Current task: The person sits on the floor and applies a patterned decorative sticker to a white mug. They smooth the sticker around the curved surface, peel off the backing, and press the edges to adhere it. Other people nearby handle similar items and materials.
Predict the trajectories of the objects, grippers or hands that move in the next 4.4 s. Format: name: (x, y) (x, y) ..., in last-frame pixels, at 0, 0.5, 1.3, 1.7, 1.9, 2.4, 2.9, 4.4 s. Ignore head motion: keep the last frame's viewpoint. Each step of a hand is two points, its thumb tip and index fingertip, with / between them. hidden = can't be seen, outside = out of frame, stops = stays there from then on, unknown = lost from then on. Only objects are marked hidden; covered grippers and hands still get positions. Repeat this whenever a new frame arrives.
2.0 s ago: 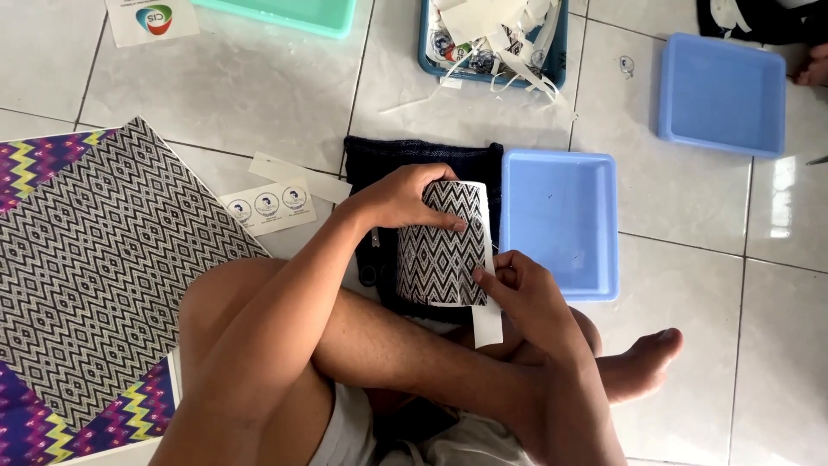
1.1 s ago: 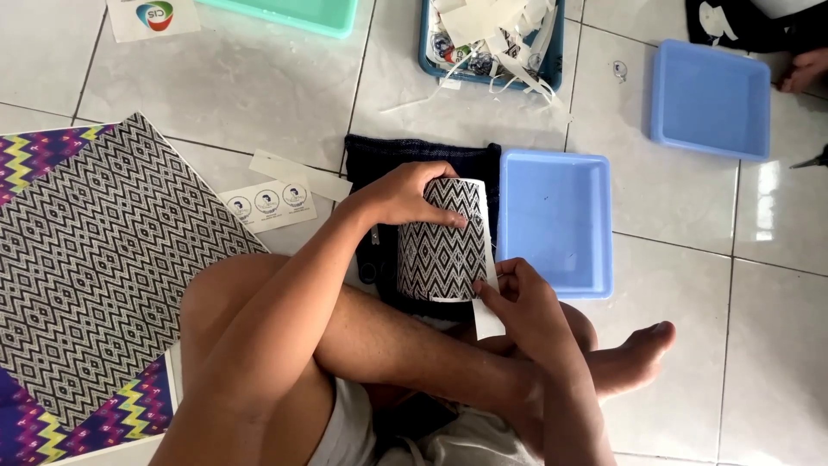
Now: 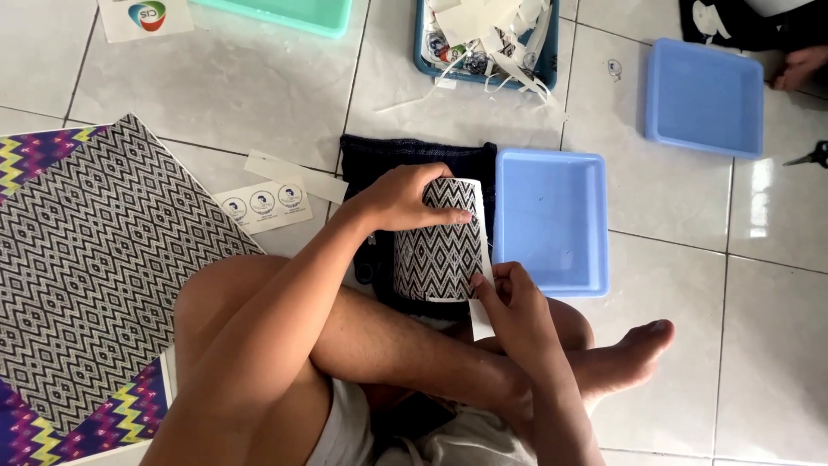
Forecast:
left hand: (464, 215)/(451, 187) (475, 260)/(458, 156) (463, 264)/(456, 160) (460, 262)/(457, 164) (466, 249)/(460, 164) (481, 185)/(465, 189) (475, 176)/(460, 197) (468, 179)/(462, 194)
right hand: (473, 275)/(483, 281) (483, 273)/(484, 286) (482, 277)/(484, 293) (482, 281)/(482, 297) (480, 280)/(482, 298) (480, 276)/(482, 297) (478, 278)/(478, 300) (479, 281)/(476, 303)

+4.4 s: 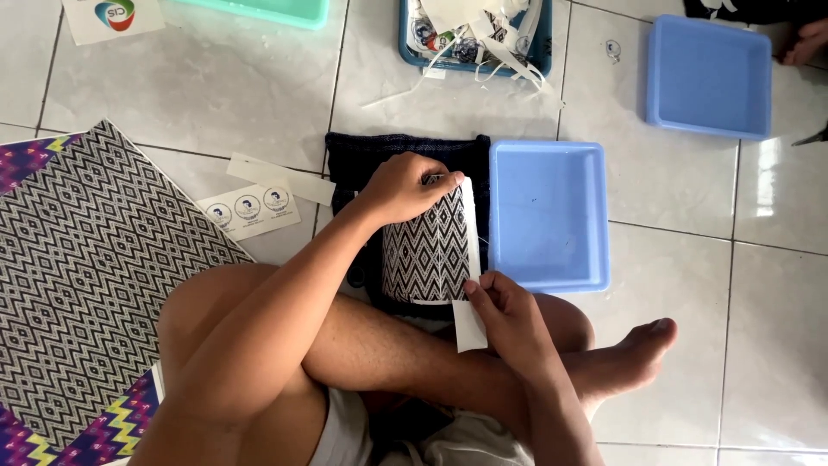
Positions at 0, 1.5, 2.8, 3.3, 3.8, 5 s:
left hand: (456, 178)/(452, 194) (445, 162)/(444, 185) (454, 224)/(447, 157) (446, 218)/(450, 155) (458, 237)/(452, 156) (465, 230)/(452, 173)

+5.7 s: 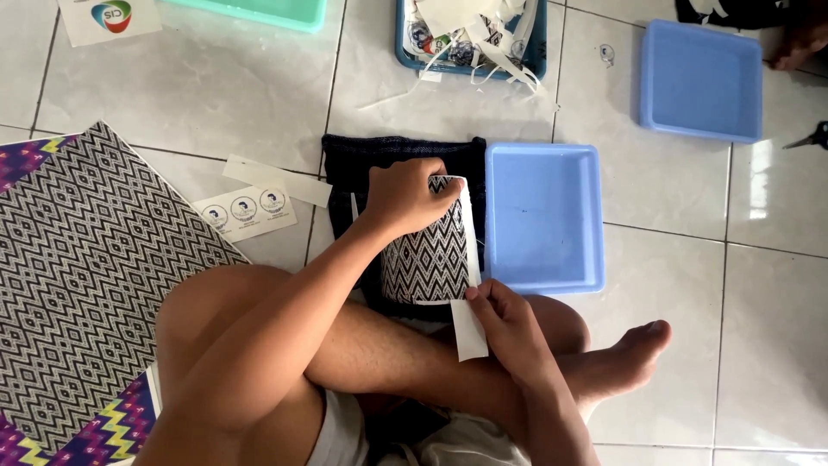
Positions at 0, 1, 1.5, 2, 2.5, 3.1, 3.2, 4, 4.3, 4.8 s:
left hand: (461, 181)/(444, 193) (456, 178)/(441, 192) (448, 247)/(429, 171) (425, 316)/(449, 267) (427, 320)/(445, 277) (429, 317)/(445, 276) (429, 317)/(445, 277) (423, 312)/(434, 292) (422, 313)/(436, 296) (445, 317)/(449, 282)

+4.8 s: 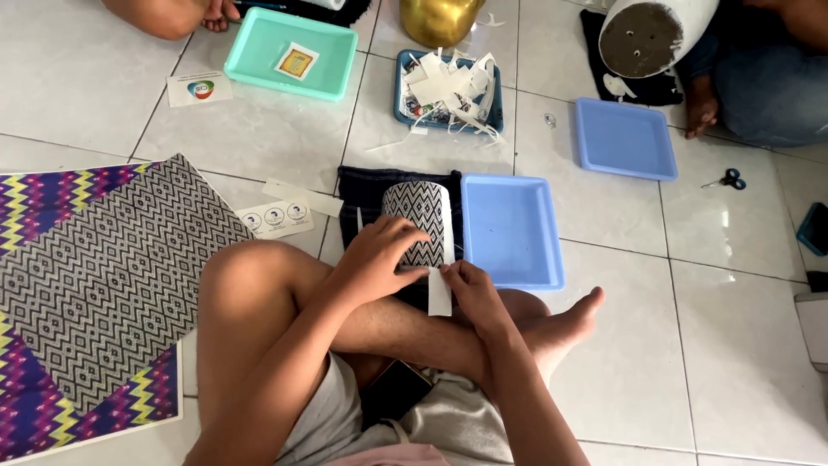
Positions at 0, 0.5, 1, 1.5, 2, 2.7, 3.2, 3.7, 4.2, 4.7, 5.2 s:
left hand: (424, 270)/(426, 240) (434, 209)/(422, 172) (421, 207)/(422, 175) (419, 210)/(418, 177) (411, 206)/(411, 183) (420, 209)/(411, 188) (437, 177)/(428, 185) (427, 183)/(429, 189) (402, 186)/(409, 165) (388, 280)/(417, 238) (401, 273)/(417, 249)

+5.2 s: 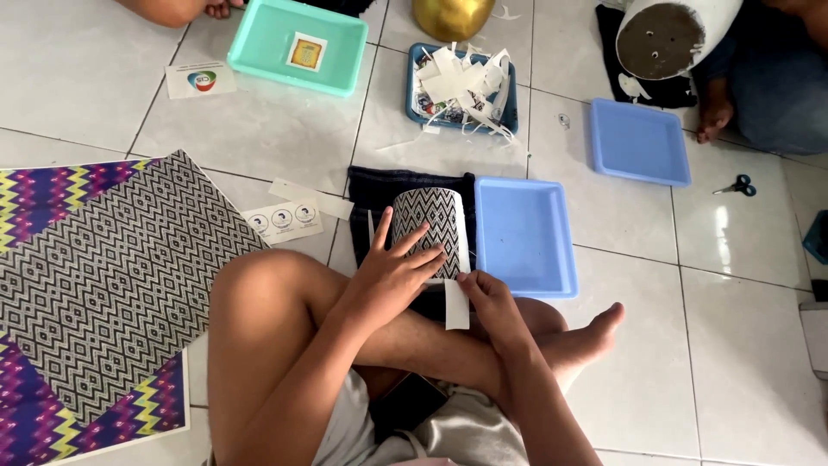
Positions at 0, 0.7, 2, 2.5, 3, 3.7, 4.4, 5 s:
white sticker backing paper strip: (457, 304) (459, 303) (465, 298) (471, 289) (466, 294) (464, 297) stops
left hand: (423, 285)/(440, 261) (427, 285)/(446, 259) (445, 197)/(448, 182) (443, 195)/(448, 181) (451, 202)/(446, 182) stops
right hand: (463, 272)/(463, 295) (464, 269)/(461, 294) (469, 267)/(479, 290) (478, 256)/(483, 282) (469, 262)/(478, 286) (465, 265)/(477, 289) (468, 273)/(467, 294) (467, 273)/(465, 293)

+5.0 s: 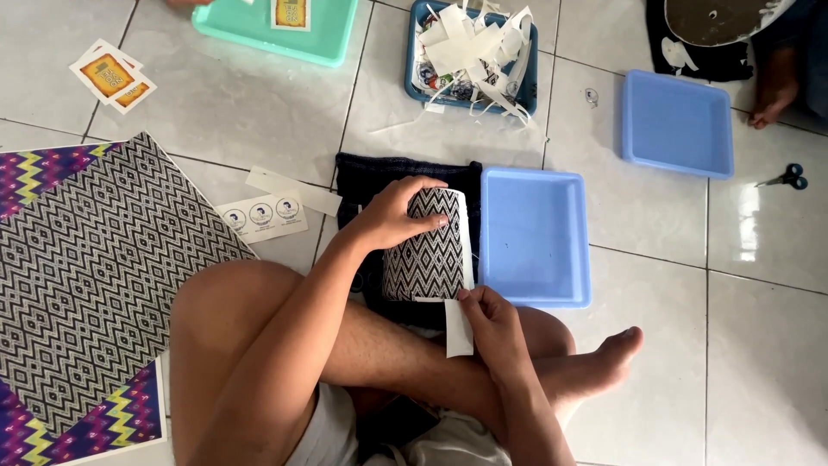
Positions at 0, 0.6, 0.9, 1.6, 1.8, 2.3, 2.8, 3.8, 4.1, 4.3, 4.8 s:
left hand: (446, 219)/(442, 184) (446, 221)/(442, 174) (447, 290)/(453, 200) (448, 290)/(444, 191) (449, 290)/(443, 189) (449, 297)/(441, 190) (451, 237)/(440, 177) (454, 273)/(429, 178) (453, 275)/(428, 179) (452, 299)/(429, 191) (450, 306)/(427, 192)

